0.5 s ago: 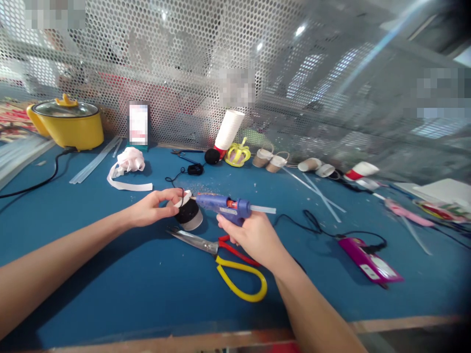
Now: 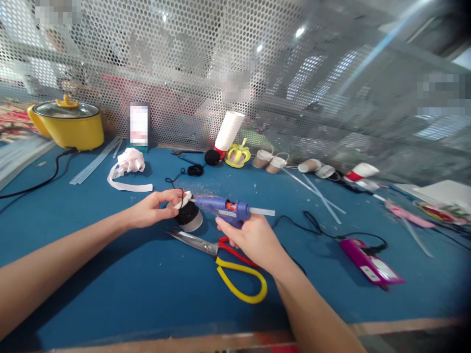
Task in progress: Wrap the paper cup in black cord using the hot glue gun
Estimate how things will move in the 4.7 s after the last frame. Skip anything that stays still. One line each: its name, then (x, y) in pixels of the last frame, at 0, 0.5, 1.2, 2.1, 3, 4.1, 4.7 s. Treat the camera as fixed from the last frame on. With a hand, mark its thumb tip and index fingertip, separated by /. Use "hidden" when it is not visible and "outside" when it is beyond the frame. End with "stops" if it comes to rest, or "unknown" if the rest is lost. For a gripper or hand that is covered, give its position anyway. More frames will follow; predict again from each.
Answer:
blue hot glue gun: (228, 209) (228, 207) (230, 205) (230, 207) (231, 201) (237, 182) (211, 185)
right hand: (219, 219)/(220, 228) (219, 218)/(221, 230) (220, 216)/(223, 226) (219, 221)/(224, 230) (222, 212)/(225, 224) (232, 191)/(233, 193) (208, 179)/(212, 184)

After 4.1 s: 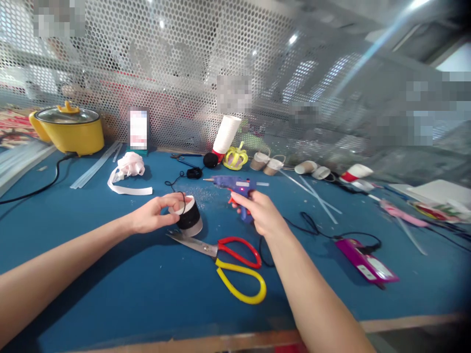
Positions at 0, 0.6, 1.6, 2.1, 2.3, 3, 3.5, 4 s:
blue hot glue gun: (235, 185) (211, 188) stops
black cord: (174, 188) (175, 186) (184, 189) (185, 188) (185, 188) stops
left hand: (182, 216)/(174, 220) (181, 219)/(177, 221) (185, 211)/(179, 217) (186, 214)/(180, 219) (184, 213)/(180, 218) (191, 227)/(201, 203) (194, 219)/(197, 217) (189, 219)/(191, 216)
right hand: (231, 193)/(231, 196) (207, 183)/(211, 187) (205, 194)/(203, 194) (203, 195)/(205, 200) (204, 194)/(207, 202) (204, 194)/(202, 205) (197, 199)/(196, 202) (197, 198)/(195, 199)

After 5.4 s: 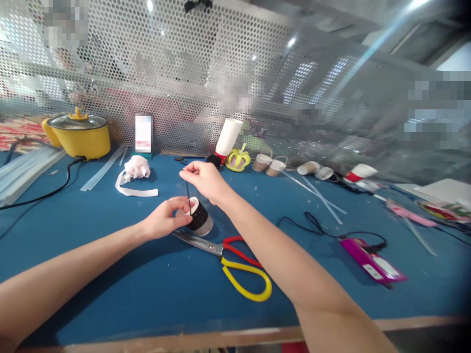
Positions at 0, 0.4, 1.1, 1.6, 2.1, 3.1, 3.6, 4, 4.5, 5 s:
blue hot glue gun: (216, 189) (216, 189) (224, 178) (235, 201) (227, 215) (224, 217) (225, 217) (230, 214) stops
black cord: (187, 187) (170, 187) (173, 191) stops
right hand: (180, 172)/(183, 175) (167, 166)/(169, 170) (226, 195)/(227, 185) (226, 214)/(224, 218) (222, 223)/(222, 223) (221, 224)/(219, 226) (222, 224)/(222, 228) (225, 221)/(226, 226) stops

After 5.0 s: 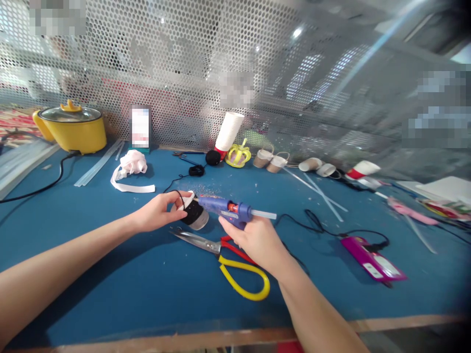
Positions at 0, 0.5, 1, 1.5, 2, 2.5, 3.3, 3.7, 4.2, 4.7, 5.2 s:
blue hot glue gun: (230, 210) (223, 216) (231, 204) (230, 204) (229, 205) (226, 213) (229, 201) (236, 185) (222, 186) (212, 185) (212, 185)
right hand: (224, 217)/(226, 226) (220, 224)/(220, 229) (223, 213)/(224, 221) (222, 213)/(225, 223) (224, 214)/(227, 227) (221, 222)/(222, 227) (220, 210)/(224, 222) (226, 195)/(230, 201) (219, 185)/(224, 197) (177, 204)/(178, 203) (184, 200)/(179, 203)

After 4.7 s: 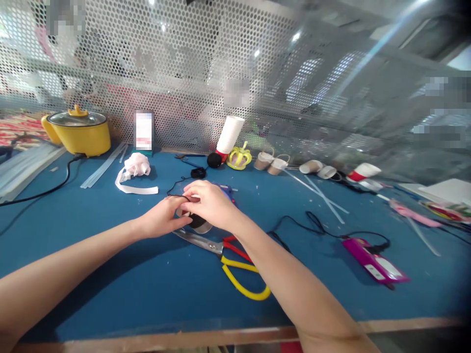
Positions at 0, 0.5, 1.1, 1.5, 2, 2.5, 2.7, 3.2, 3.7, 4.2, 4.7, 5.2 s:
black cord: (173, 189) (174, 193) (194, 190) (197, 193) (196, 192) (198, 192) (194, 190) (189, 191) stops
right hand: (180, 206)/(181, 205) (187, 201)/(183, 204) (204, 192)/(207, 195) (211, 192)/(213, 197) (214, 192)/(215, 198) (212, 192)/(213, 198) (211, 193)/(212, 199) (210, 194)/(207, 201) (202, 201)/(202, 203) (203, 201)/(200, 199) (200, 203)/(199, 202) (197, 204)/(198, 207)

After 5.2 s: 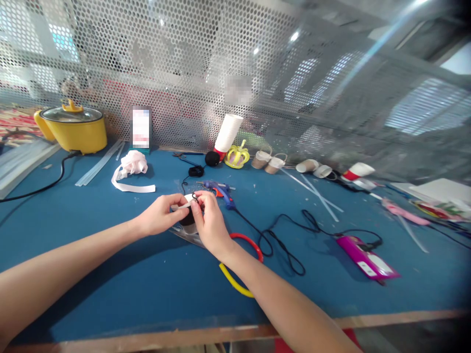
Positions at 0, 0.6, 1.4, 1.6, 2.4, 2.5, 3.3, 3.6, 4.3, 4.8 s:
blue hot glue gun: (220, 189) (219, 189) (219, 189) (219, 182) (226, 199) (225, 200) (221, 206) (219, 204) (221, 203) (224, 199)
black cord: (185, 190) (192, 188) (179, 187) stops
left hand: (188, 209)/(189, 214) (188, 211)/(186, 216) (187, 210)/(184, 214) (186, 209)/(183, 212) (185, 203)/(181, 208) stops
right hand: (194, 203)/(196, 205) (188, 174)/(192, 177) (224, 199)/(223, 198) (225, 193)/(225, 186) (218, 211)/(219, 220) (218, 211)/(219, 220) (215, 217)/(219, 225) (215, 215)/(216, 223) (216, 215)/(218, 227) (218, 210)/(222, 222)

